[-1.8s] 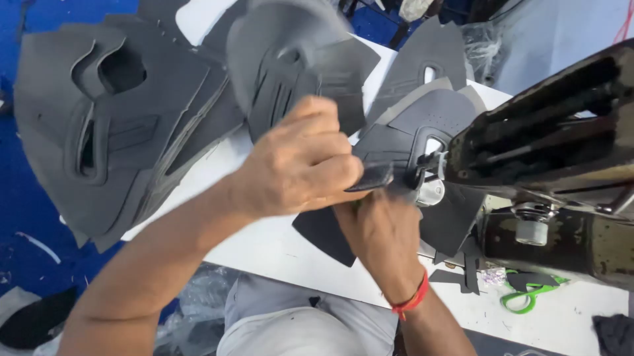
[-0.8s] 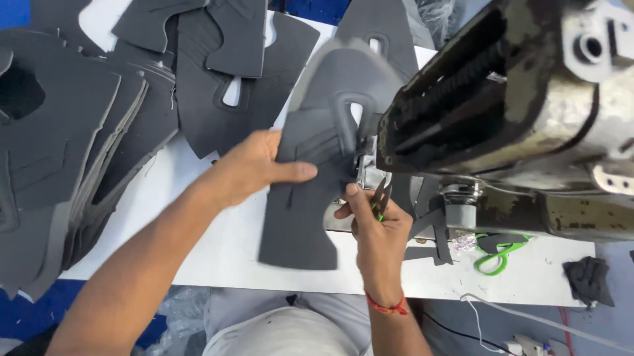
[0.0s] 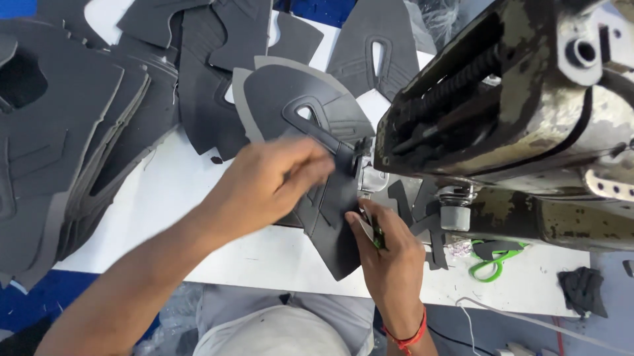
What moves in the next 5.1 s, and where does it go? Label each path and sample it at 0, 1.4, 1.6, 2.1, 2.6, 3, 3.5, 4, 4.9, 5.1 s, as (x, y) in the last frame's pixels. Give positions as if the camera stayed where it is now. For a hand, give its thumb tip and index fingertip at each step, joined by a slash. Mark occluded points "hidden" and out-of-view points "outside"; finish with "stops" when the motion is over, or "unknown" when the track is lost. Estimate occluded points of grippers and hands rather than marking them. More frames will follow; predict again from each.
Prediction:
dark grey shoe upper: (317, 148) (325, 202) (328, 198) (322, 176) (321, 157) (324, 146) (329, 132) (305, 85) (312, 135) (312, 135)
green-handled thread snips: (374, 229) hidden (411, 180) (396, 197) (403, 221) (421, 222) (434, 195) (413, 206) (413, 195) (417, 198)
left hand: (329, 169)/(319, 172) (343, 186)/(346, 168) (344, 180)/(347, 163) (348, 161)/(357, 129) (329, 215)/(319, 159) (342, 187)/(345, 149) (345, 159)/(345, 122) (343, 144)/(329, 95) (79, 127)/(35, 104) (77, 152)/(25, 136)
right hand: (349, 217)/(364, 203) (373, 191)/(379, 172) (375, 189)/(381, 166) (361, 196)/(397, 187) (373, 215)/(388, 216) (387, 208)/(394, 201) (412, 189)/(402, 166) (399, 197)/(398, 201) (396, 201)/(414, 187) (403, 199)/(415, 190)

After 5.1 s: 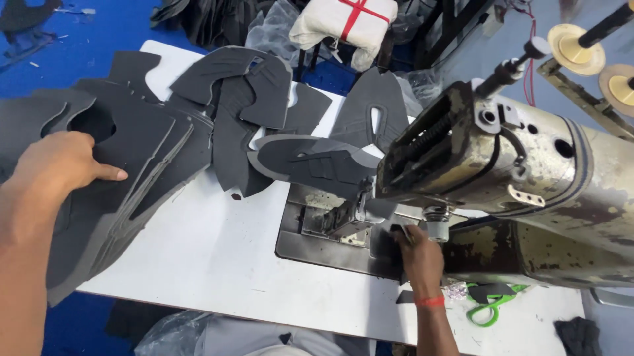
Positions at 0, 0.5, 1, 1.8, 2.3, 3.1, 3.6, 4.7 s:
dark grey shoe upper: (84, 178) (88, 184) (128, 152) (320, 280) (327, 283) (315, 269) (324, 270) (330, 263)
green-handled thread snips: (407, 235) (412, 263) (428, 279) (455, 298) (448, 307) (367, 299) (384, 283) (383, 277)
small black trim strip: hidden (385, 242) (405, 253) (429, 263) (420, 271) (335, 269) (331, 271) (334, 266)
left hand: (120, 181)/(81, 167) (126, 183)/(67, 148) (104, 94)/(60, 81) (312, 278)/(292, 283) (325, 284)/(325, 269) (320, 271)/(318, 280) (321, 286)/(320, 271) (322, 282)/(320, 258)
right hand: (395, 235)/(405, 228) (389, 257)/(398, 242) (403, 271)/(405, 270) (422, 282)/(428, 279) (416, 290)/(422, 285) (342, 288)/(349, 287) (366, 270)/(373, 255) (361, 268)/(372, 260)

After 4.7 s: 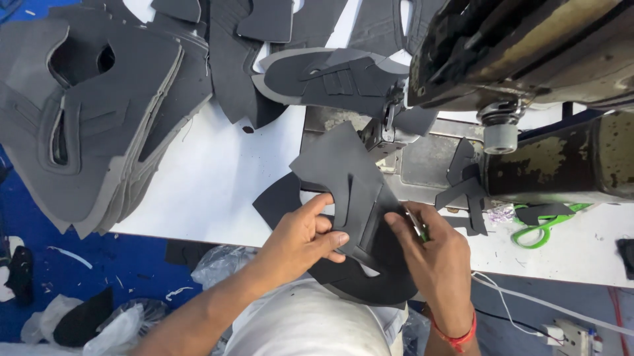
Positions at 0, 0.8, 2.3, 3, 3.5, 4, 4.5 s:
dark grey shoe upper: (352, 220) (358, 162) (378, 121) (364, 94) (386, 90) (397, 101) (394, 120)
green-handled thread snips: (418, 227) (426, 192) (437, 147) (454, 153) hidden hidden hidden
small black trim strip: (359, 216) (374, 203) (376, 155) (375, 140) (386, 103) (384, 79) hidden
left hand: (345, 234)/(341, 207) (357, 223)/(352, 188) (368, 167)/(368, 143) (363, 149)/(364, 119) (378, 120)/(372, 104) (374, 101)/(369, 92) (382, 65)/(363, 72)
right hand: (391, 217)/(405, 207) (377, 194)/(425, 185) (388, 148)/(418, 138) (410, 150)/(436, 139) (441, 119)/(425, 99) (441, 103)/(456, 77) (444, 112)/(460, 90)

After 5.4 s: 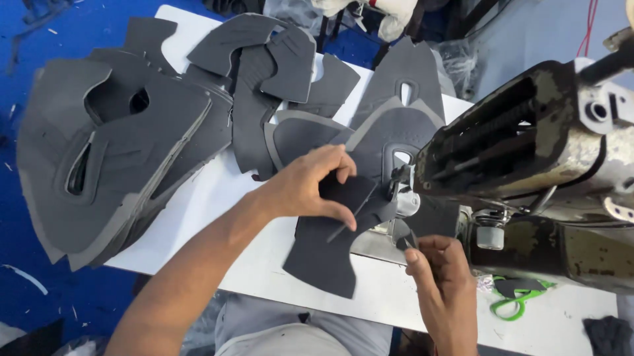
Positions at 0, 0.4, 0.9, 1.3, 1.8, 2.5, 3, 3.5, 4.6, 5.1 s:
dark grey shoe upper: (322, 163) (315, 132) (301, 107) (276, 70) stops
dark grey shoe upper: (381, 188) (381, 188) (381, 188) (370, 182) (379, 172) (367, 173) (368, 214) (369, 190) (377, 158) (367, 137)
green-handled thread snips: (410, 242) (376, 224) (344, 206) (412, 240) (413, 226) (412, 247) (419, 231) (426, 215) (459, 232) hidden
left hand: (350, 230)/(344, 179) (323, 141)/(299, 146) (354, 165)/(310, 160) (359, 175)/(339, 136) (361, 192)/(358, 177) (375, 230)/(349, 235) (386, 218)/(371, 190) (381, 187)/(394, 178) (385, 190)/(393, 152) (386, 170)/(389, 131)
right hand: (410, 249)/(420, 246) (348, 219)/(373, 205) (322, 194)/(342, 190) (394, 228)/(382, 225) (391, 210)/(380, 217) (390, 234)/(410, 223) (421, 216)/(423, 199) (403, 213)/(423, 200) (427, 212)/(439, 213) (432, 213)/(430, 197)

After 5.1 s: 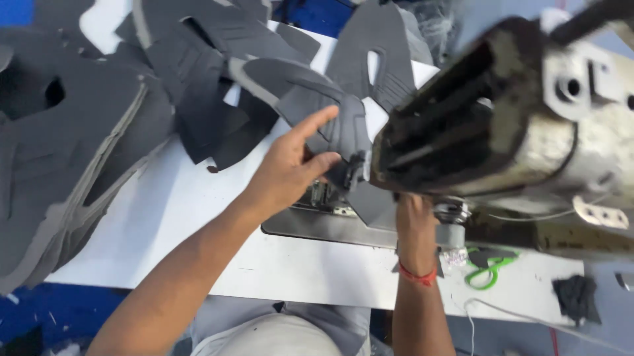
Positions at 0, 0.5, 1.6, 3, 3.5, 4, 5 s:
dark grey shoe upper: (322, 124) (296, 103) (307, 137) stops
dark grey shoe upper: (45, 158) (45, 158) (29, 157) (317, 287) (314, 277) (321, 279) (329, 269)
green-handled thread snips: hidden hidden (425, 269) (370, 313) (391, 311) (389, 285) (389, 259)
small black trim strip: hidden hidden (407, 261) (335, 279) (328, 275) (327, 274) (339, 267)
left hand: (338, 162)/(340, 117) (325, 170)/(309, 117) (88, 150)/(40, 131) (314, 282)/(308, 288) (314, 295)/(308, 278) (314, 289)/(313, 279) (327, 287)/(319, 274)
right hand: (403, 196)/(399, 181) (426, 214)/(429, 213) (417, 247)/(416, 248) (338, 303)/(353, 283) (363, 293)/(371, 279) (363, 276)/(373, 256) (346, 257)/(390, 250)

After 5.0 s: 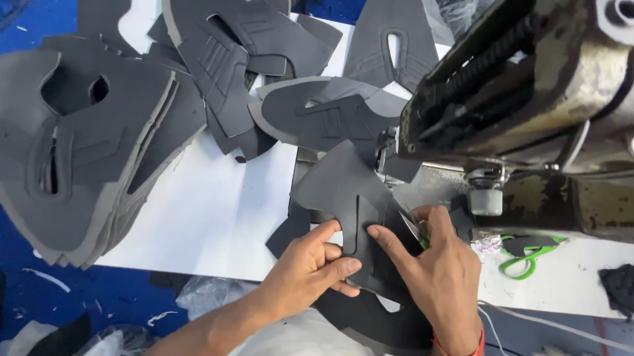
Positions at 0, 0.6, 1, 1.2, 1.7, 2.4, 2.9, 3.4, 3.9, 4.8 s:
dark grey shoe upper: (335, 117) (335, 117) (335, 117) (335, 117) (335, 117) (335, 117) (335, 117) (274, 57) (297, 133) (241, 104)
dark grey shoe upper: (357, 242) (355, 209) (356, 199) (356, 192) (361, 174) (366, 157) (371, 150) (378, 153) (365, 162) (365, 162)
green-handled thread snips: (418, 231) (420, 200) (423, 188) (428, 194) (449, 197) hidden hidden hidden hidden (336, 193)
small black trim strip: (367, 240) (367, 210) (366, 198) (366, 193) (370, 181) (381, 126) (377, 108) hidden hidden hidden
left hand: (356, 259)/(347, 249) (353, 226)/(341, 224) (357, 209)/(350, 203) (357, 208)/(352, 205) (358, 197)/(353, 193) (367, 150)/(348, 147) (367, 134)/(348, 139) (390, 43)/outside (256, 187)/(228, 191) (235, 138)/(228, 135)
right hand: (374, 230)/(418, 223) (372, 200)/(418, 190) (374, 181)/(418, 167) (382, 189)/(425, 173) (403, 194)/(433, 187) (428, 152)/(428, 134) (451, 133)/(464, 111) (514, 126)/(508, 104) (495, 247)/(469, 234) (306, 183)/(325, 155)

